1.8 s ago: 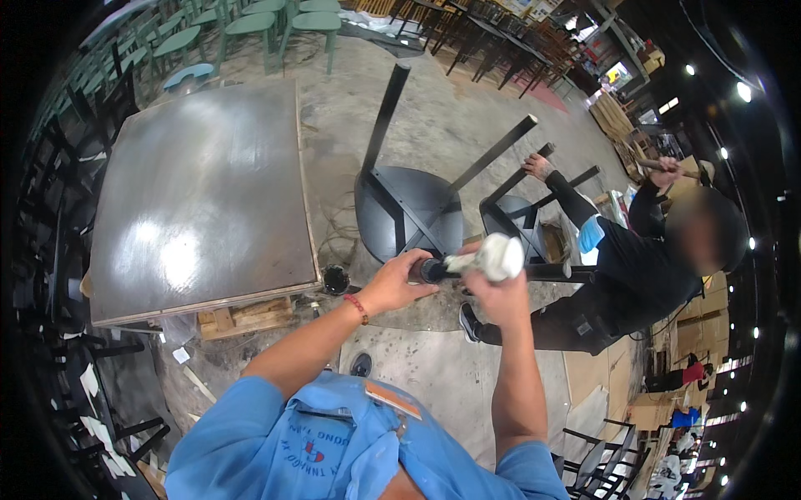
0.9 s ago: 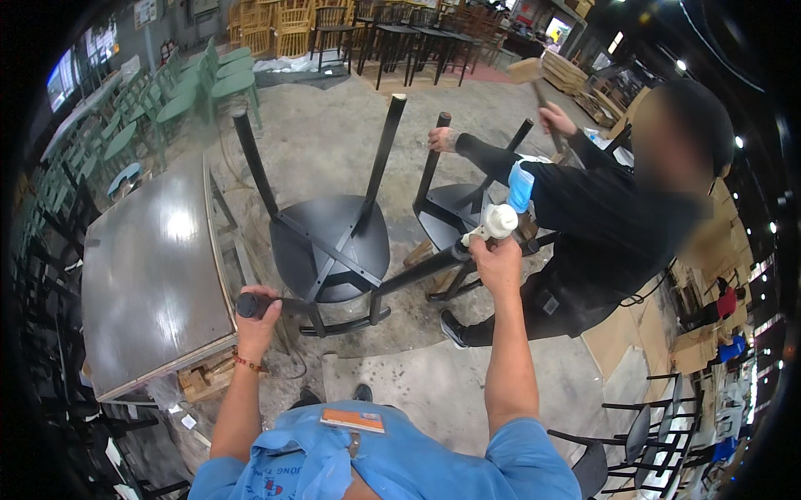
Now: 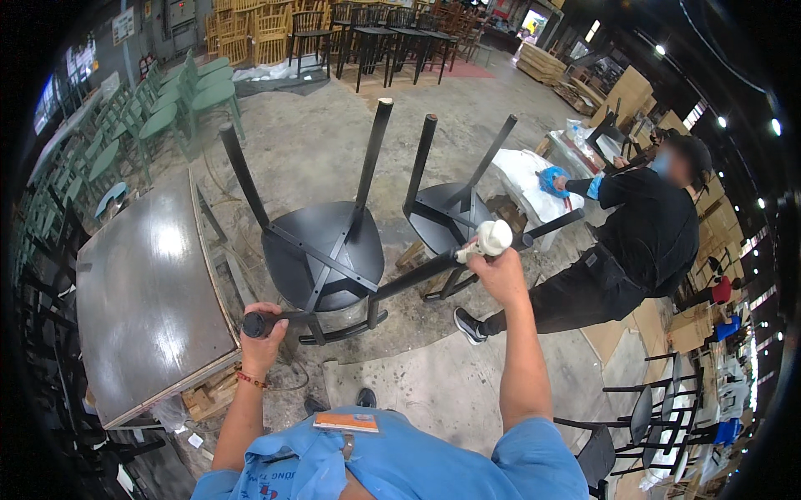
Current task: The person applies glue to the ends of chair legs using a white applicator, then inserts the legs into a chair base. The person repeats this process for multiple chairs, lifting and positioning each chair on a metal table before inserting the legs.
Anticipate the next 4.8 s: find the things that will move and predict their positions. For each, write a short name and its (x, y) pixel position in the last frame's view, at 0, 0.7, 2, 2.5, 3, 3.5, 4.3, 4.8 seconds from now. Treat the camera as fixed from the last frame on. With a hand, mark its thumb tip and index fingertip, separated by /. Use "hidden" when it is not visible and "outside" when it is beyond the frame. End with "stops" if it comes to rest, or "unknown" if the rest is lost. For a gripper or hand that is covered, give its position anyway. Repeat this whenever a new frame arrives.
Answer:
white applicator with black tip: (488, 240) (497, 236) (370, 100) (380, 92) (415, 85) (402, 95) (401, 86) (331, 35)
left hand: (285, 321)/(272, 308) (285, 323)/(273, 311) (294, 348)/(278, 323) (295, 343)/(280, 320) (295, 342)/(278, 322) (294, 343)/(277, 324) (293, 341)/(279, 317) (251, 388)/(253, 378)
right hand: (473, 256)/(471, 247) (478, 255)/(480, 246) (376, 108)/(383, 101) (388, 100)/(391, 97) (413, 93)/(421, 91) (393, 106)/(405, 105) (406, 90)/(407, 87) (336, 40)/(321, 19)

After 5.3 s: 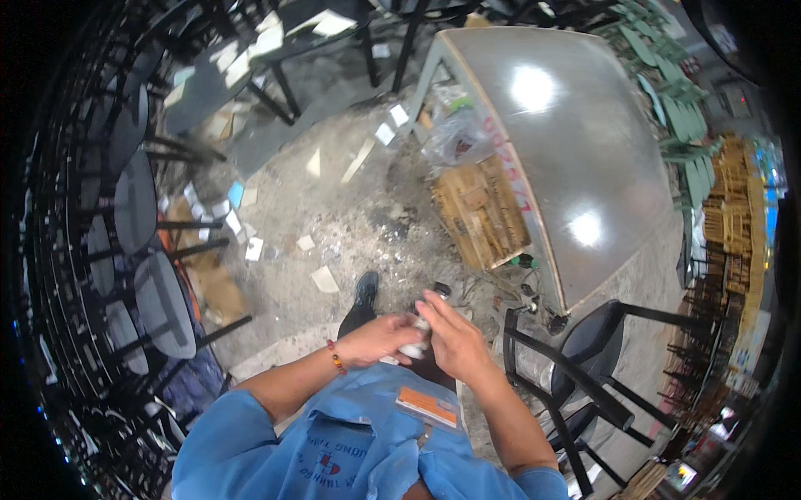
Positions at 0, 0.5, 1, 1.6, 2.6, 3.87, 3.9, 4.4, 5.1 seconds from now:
white applicator with black tip: (414, 337) (299, 272) (263, 227) (251, 195) (245, 250) (585, 436) (589, 444) (665, 374) (619, 363)
air sander with yellow-green disc: hidden (446, 109) (455, 119) (445, 127) (398, 136) outside outside outside (676, 446)
left hand: (422, 329)/(425, 327) (314, 287)/(310, 287) (274, 233)/(273, 234) (258, 203)/(257, 205) (253, 264)/(243, 263) (577, 445)/(586, 433) (582, 453)/(593, 442) (656, 388)/(660, 373) (615, 367)/(625, 358)
right hand: (440, 329)/(427, 304) (446, 168)/(449, 161) (447, 123)/(449, 125) (448, 115)/(457, 115) (388, 154)/(412, 136) outside outside outside (683, 438)/(677, 444)

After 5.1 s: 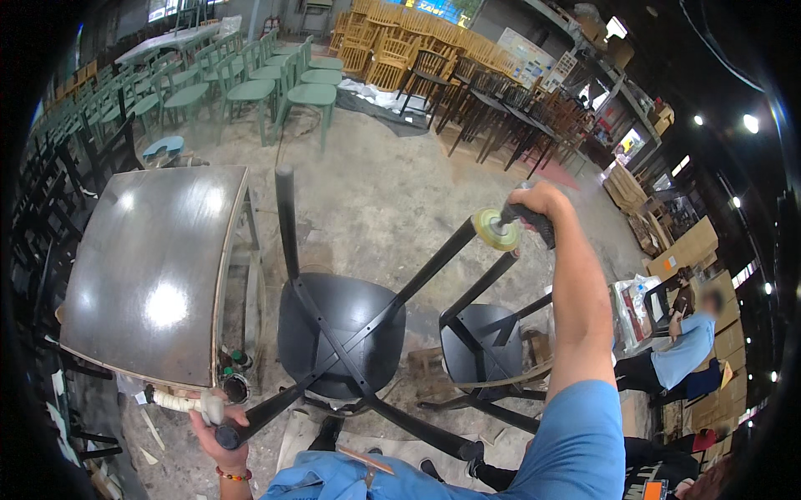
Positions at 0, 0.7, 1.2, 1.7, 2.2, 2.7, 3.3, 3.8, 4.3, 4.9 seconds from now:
white applicator with black tip: (188, 403) (189, 406) (189, 407) (191, 406) (199, 408) (201, 406) (197, 368) (146, 443) (98, 471) outside
air sander with yellow-green disc: (516, 219) (514, 218) (511, 221) (514, 224) (371, 153) (352, 149) (620, 276) outside hidden outside
left hand: (188, 411)/(196, 387) (192, 414)/(199, 391) (192, 415)/(199, 393) (194, 413)/(202, 391) (204, 416)/(214, 401) (205, 415)/(216, 401) (201, 372)/(220, 368) (153, 448)/(158, 436) (105, 475)/(105, 466) outside
right hand: (510, 201)/(521, 210) (513, 201)/(521, 210) (511, 205)/(520, 211) (515, 207)/(525, 215) (378, 136)/(388, 142) (336, 133)/(354, 137) (664, 237)/(631, 211) unknown

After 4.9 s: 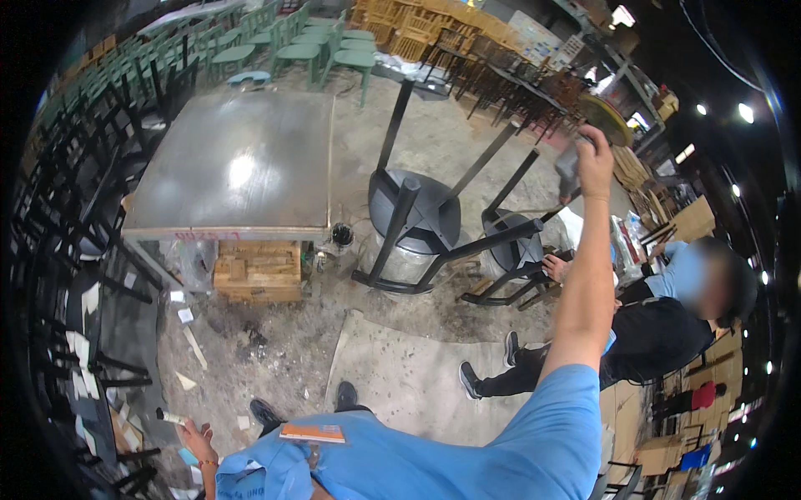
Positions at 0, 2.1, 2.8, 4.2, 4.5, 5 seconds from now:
white applicator with black tip: (173, 419) (161, 451) (121, 365) (161, 361) (175, 370) (402, 314)
air sander with yellow-green disc: (582, 147) hidden (157, 274) (157, 274) hidden hidden
left hand: (181, 414)/(180, 412) (164, 442)/(170, 450) (126, 363)/(133, 373) unknown
right hand: (581, 138)/(579, 128) (175, 323)/(179, 325) (138, 346)/(142, 347) (163, 368)/(160, 361) (186, 373)/(168, 362) (390, 330)/(388, 304)

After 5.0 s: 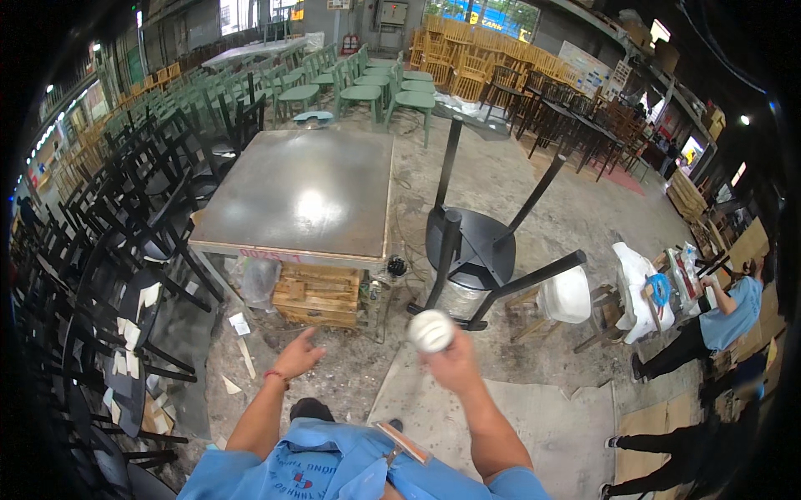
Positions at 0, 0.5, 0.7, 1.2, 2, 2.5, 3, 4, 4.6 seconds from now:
white applicator with black tip: (431, 331) (529, 146) (499, 114) (454, 104) (459, 102) (449, 104) (461, 104) (562, 146) (572, 146)
left hand: (322, 351)/(311, 330) (458, 255)/(445, 228) (464, 253)/(456, 242) (455, 260)/(449, 247) (456, 259)/(450, 246) (457, 259)/(451, 247) (458, 260)/(452, 246) (448, 253)/(437, 244) (448, 253)/(437, 245)
right hand: (419, 346)/(419, 321) (518, 150)/(522, 142) (488, 119)/(490, 116) (451, 110)/(455, 114) (453, 111)/(457, 112) (450, 113)/(453, 117) (458, 114)/(461, 114) (559, 154)/(562, 158) (563, 154)/(566, 158)

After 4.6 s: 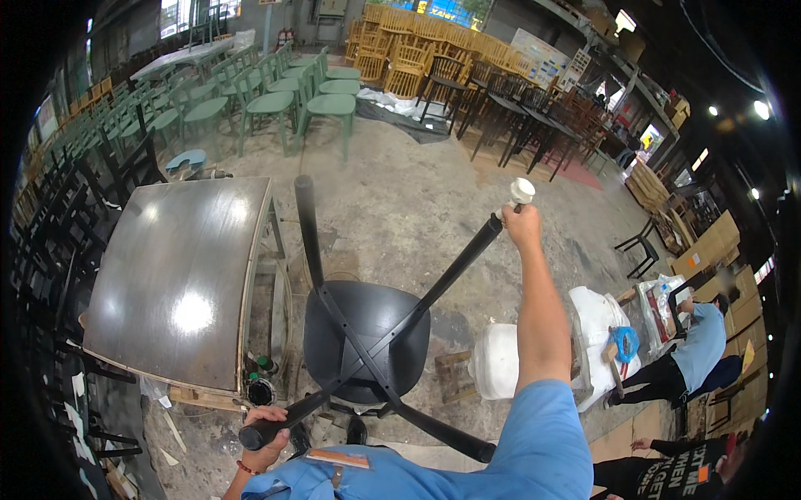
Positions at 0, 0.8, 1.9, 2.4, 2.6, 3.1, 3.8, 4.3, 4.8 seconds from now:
white applicator with black tip: (521, 194) (412, 87) (284, 383) hidden hidden hidden hidden hidden hidden
L-shaped cream foam scrap: hidden hidden (77, 387) (77, 387) (77, 387) (77, 387) (78, 396) (72, 435) hidden
rectangular cream foam scrap: hidden hidden hidden (80, 433) (80, 433) (80, 433) (80, 433) (87, 455) (94, 450)
left hand: (289, 432)/(273, 419) (269, 447)/(254, 411) (153, 485)/(152, 481) (139, 487)/(142, 487) (126, 496)/outside unknown
right hand: (504, 210)/(510, 214) (428, 79)/(397, 41) (281, 384)/(282, 378) (233, 359)/(238, 351) (156, 364)/(158, 355) (110, 406)/(113, 406) (86, 409)/(83, 386) (80, 447)/(76, 431) (94, 450)/(95, 448)

